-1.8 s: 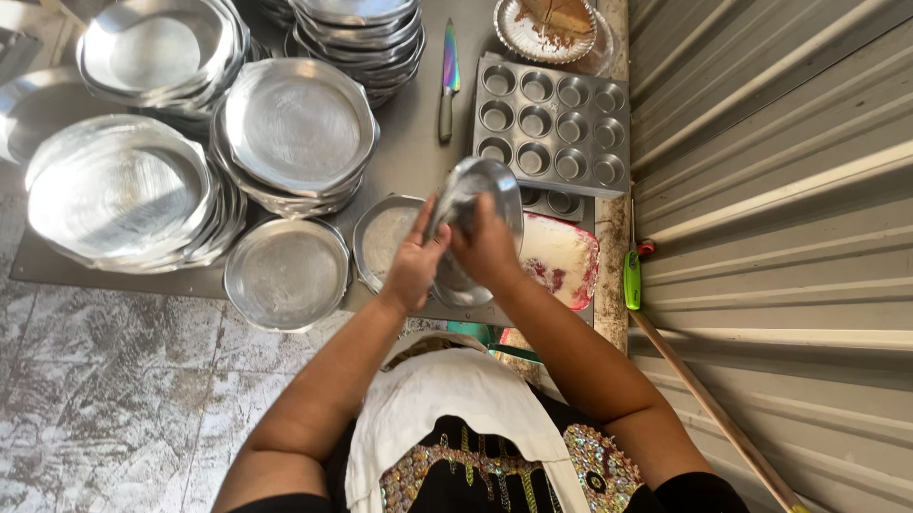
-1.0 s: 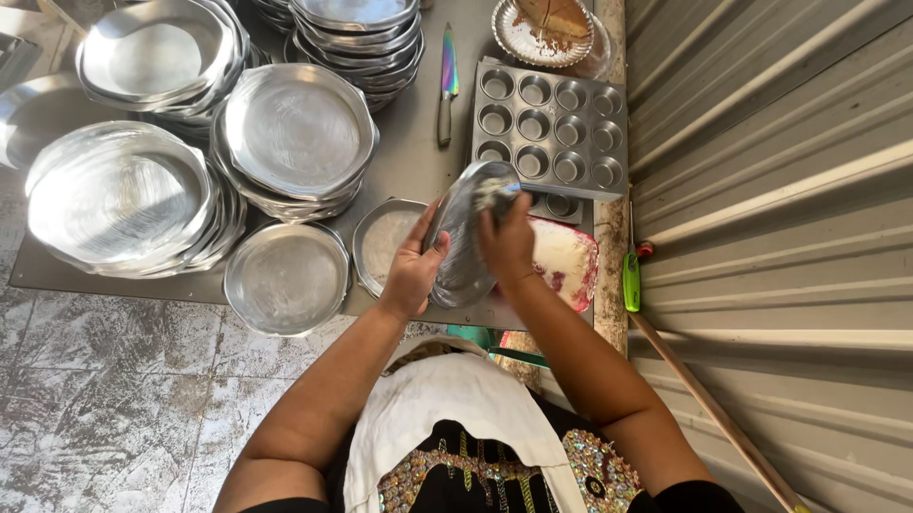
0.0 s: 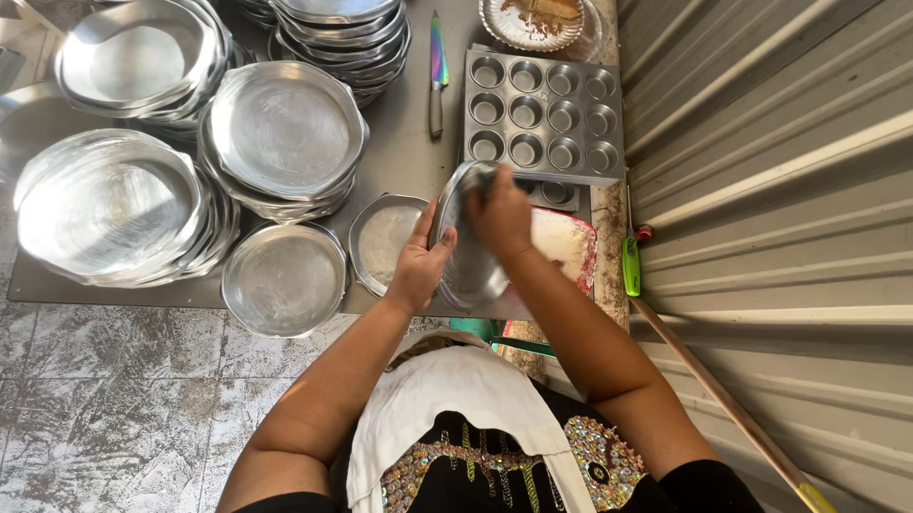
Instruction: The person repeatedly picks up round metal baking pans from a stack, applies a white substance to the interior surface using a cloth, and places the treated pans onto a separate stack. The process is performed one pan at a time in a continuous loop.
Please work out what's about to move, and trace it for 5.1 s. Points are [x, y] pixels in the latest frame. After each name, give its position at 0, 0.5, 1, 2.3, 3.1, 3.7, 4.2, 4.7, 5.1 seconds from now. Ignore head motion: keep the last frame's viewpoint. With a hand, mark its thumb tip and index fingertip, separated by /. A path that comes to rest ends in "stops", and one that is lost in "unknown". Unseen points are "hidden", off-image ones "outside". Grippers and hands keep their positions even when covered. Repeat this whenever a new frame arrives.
small round metal baking pan: [472, 235] [439, 217] [462, 259] [278, 288] stops
small round metal baking pan: [388, 242] [388, 242] [388, 242] [388, 242] [413, 229] [473, 240] [456, 229] [475, 235] [478, 234]
small greasy gray cloth: [481, 184] [463, 250] [485, 200] [525, 277] [512, 235] [503, 180] [503, 197] [472, 198] [496, 177]
left hand: [451, 234]/[442, 201] [419, 221]/[409, 187] [442, 245]/[437, 215] [353, 273]/[344, 250] [375, 215]/[364, 206] [450, 233]/[448, 197] [428, 216]/[429, 185] [443, 212]/[446, 184] [452, 213]/[453, 185]
right hand: [469, 187]/[499, 169] [464, 255]/[484, 245] [473, 203]/[501, 187] [532, 288]/[523, 267] [511, 245]/[522, 225] [496, 187]/[523, 165] [496, 204]/[522, 191] [460, 209]/[489, 181] [488, 181]/[514, 167]

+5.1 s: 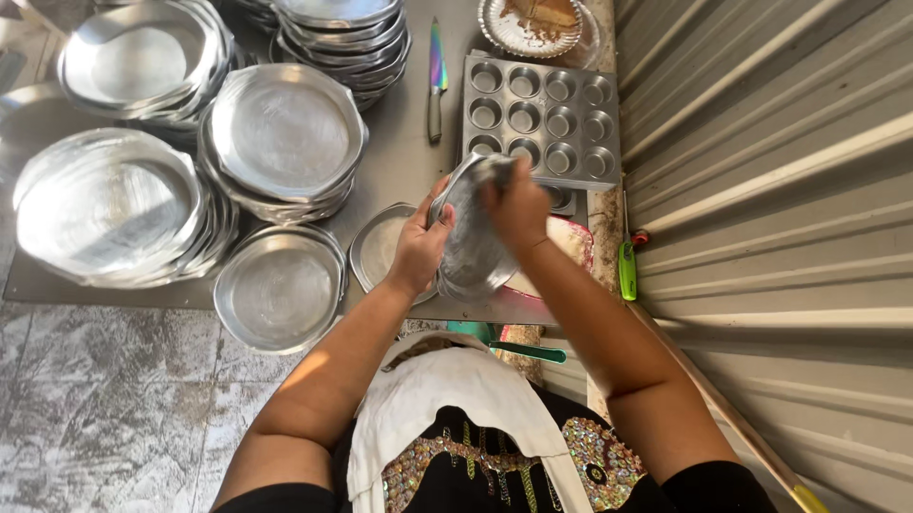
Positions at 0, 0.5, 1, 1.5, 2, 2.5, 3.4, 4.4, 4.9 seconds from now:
small round metal baking pan: [475, 228] [457, 199] [446, 194] [456, 219] [407, 219] [250, 299] [273, 280] stops
small round metal baking pan: [387, 252] [387, 252] [387, 252] [387, 252] [387, 252] [387, 252] [387, 252] [404, 237] [472, 217]
small greasy gray cloth: [494, 174] [499, 190] [491, 183] [447, 204] [416, 274] [541, 254] [519, 280] [498, 240] [454, 213]
left hand: [450, 209]/[451, 182] [424, 198]/[419, 167] [410, 190]/[405, 158] [421, 202]/[420, 177] [362, 215]/[361, 195] [187, 314]/[185, 319] [322, 281]/[319, 278] [378, 252]/[370, 249] [433, 212]/[428, 188]
right hand: [485, 179]/[512, 164] [494, 199]/[520, 182] [484, 190]/[513, 174] [437, 206]/[461, 182] [417, 286]/[429, 250] [530, 253]/[539, 247] [524, 293]/[518, 272] [496, 251]/[507, 231] [442, 226]/[464, 204]

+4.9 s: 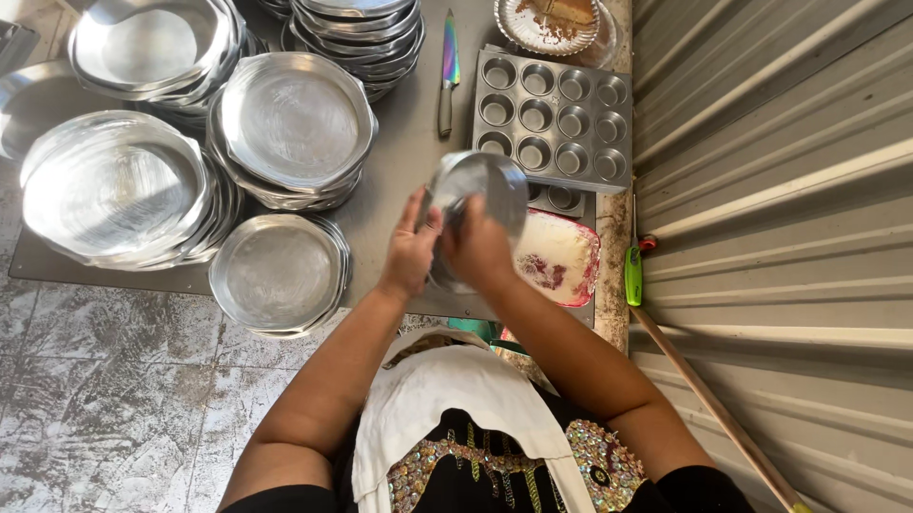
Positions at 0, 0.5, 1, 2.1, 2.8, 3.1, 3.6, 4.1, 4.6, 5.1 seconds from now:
small round metal baking pan: [478, 218] [488, 217] [484, 209] [439, 205] [423, 225] [450, 242] [446, 245] [402, 214] [275, 278] [279, 276]
small greasy gray cloth: [458, 214] [446, 238] [469, 215] [439, 265] [435, 271] [434, 233] [436, 205] [397, 268] [529, 259] [528, 273]
left hand: [437, 212]/[433, 188] [436, 202]/[442, 175] [436, 218]/[432, 184] [416, 206]/[406, 174] [398, 220]/[392, 195] [417, 227]/[417, 203] [410, 230]/[410, 211] [360, 217]/[352, 197] [224, 294]/[204, 281] [248, 299]/[228, 296]
right hand: [446, 226]/[468, 205] [440, 253]/[462, 229] [470, 211]/[498, 190] [432, 268]/[453, 241] [439, 281]/[446, 258] [432, 233]/[449, 205] [426, 214]/[450, 187] [392, 275]/[400, 243] [530, 267]/[534, 246] [537, 278]/[533, 264]

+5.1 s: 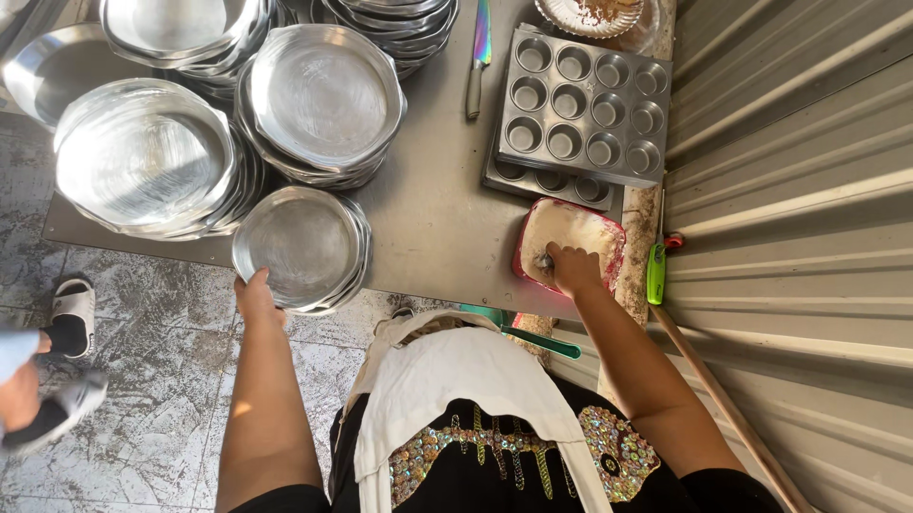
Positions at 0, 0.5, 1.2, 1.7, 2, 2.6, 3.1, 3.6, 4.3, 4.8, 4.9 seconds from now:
small round metal baking pan: [295, 247] [318, 246] [398, 219] [570, 77] [589, 55] [589, 69] stops
stack of small round metal pans: [302, 252] [323, 251] [405, 223] [568, 84] [587, 63] [588, 74] stops
stack of medium round metal pans: [320, 104] [320, 104] [320, 104] [320, 104] [320, 104] [320, 104] [313, 109] [326, 110] [438, 112] [457, 96] [457, 96]
left hand: [263, 267]/[244, 263] [299, 283]/[300, 275] [368, 264]/[371, 253] [538, 118]/[536, 111] [556, 104]/[525, 101] [411, 191]/[407, 191] [257, 167]/[276, 169] [288, 166]/[280, 179] [393, 163]/[372, 170] [398, 176]/[361, 171] [359, 183]/[324, 188]

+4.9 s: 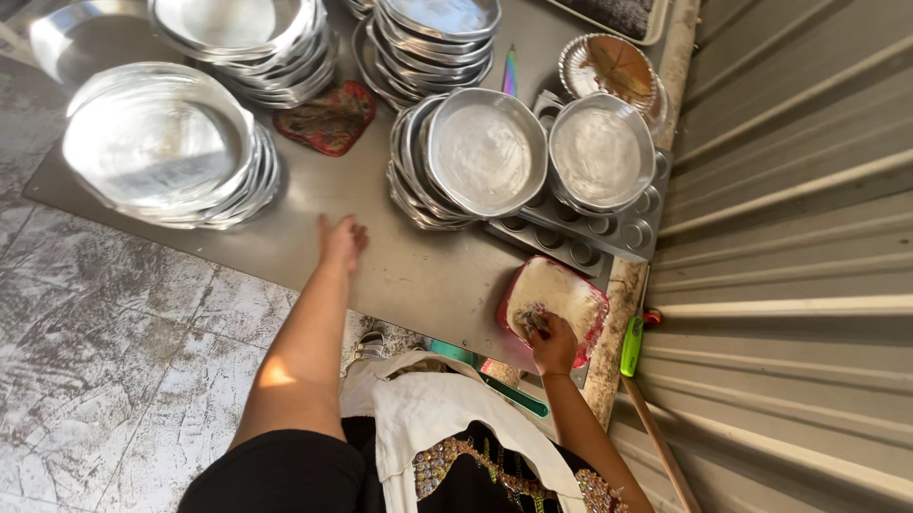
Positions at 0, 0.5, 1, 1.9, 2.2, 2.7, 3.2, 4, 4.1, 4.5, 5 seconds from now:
stack of large round metal pans: [170, 147] [153, 164] [158, 168] [286, 161] [254, 173] [249, 193] stops
short stack of round metal pans: [93, 38] [93, 38] [93, 38] [93, 38] [93, 38] [93, 38] [105, 130] [144, 214] [155, 219] [197, 233] [204, 230]
left hand: [356, 214]/[318, 212] [227, 235]/[191, 250] [242, 238]/[185, 251] [327, 237]/[296, 229] [225, 225]/[229, 223] [150, 181]/[155, 208] [135, 143]/[126, 195] [178, 239]/[157, 274] [188, 250]/[165, 279] [202, 257]/[187, 285] [222, 260]/[188, 273]
right hand: [532, 328]/[541, 315] [532, 331]/[542, 318] [536, 331]/[546, 317] [500, 291]/[514, 268] [324, 259]/[308, 201] [304, 255]/[274, 205] [324, 249]/[304, 197] [291, 225]/[262, 197] [285, 228]/[256, 196] [230, 262]/[203, 240] [222, 268]/[210, 254]

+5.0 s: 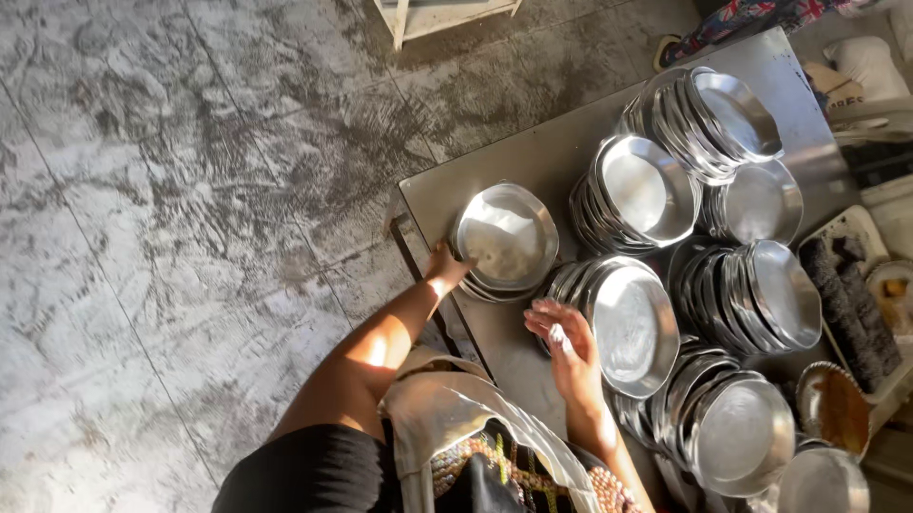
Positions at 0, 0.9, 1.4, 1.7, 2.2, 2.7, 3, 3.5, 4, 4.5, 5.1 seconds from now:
short stack of round metal pans: [504, 242] hidden hidden hidden hidden hidden hidden hidden [492, 119] [492, 119] [499, 187]
left hand: [479, 261]/[446, 237] [239, 222]/[227, 241] [189, 142]/[179, 160] [102, 34]/[117, 70] outside outside outside [158, 32]/[170, 61] [317, 129]/[328, 147] [491, 125]/[505, 117] [483, 139]/[490, 128]
right hand: [554, 332]/[548, 308] [416, 170]/[411, 155] [382, 80]/[384, 85] outside outside outside outside outside outside [281, 258]/[284, 275] [489, 467]/[504, 479]

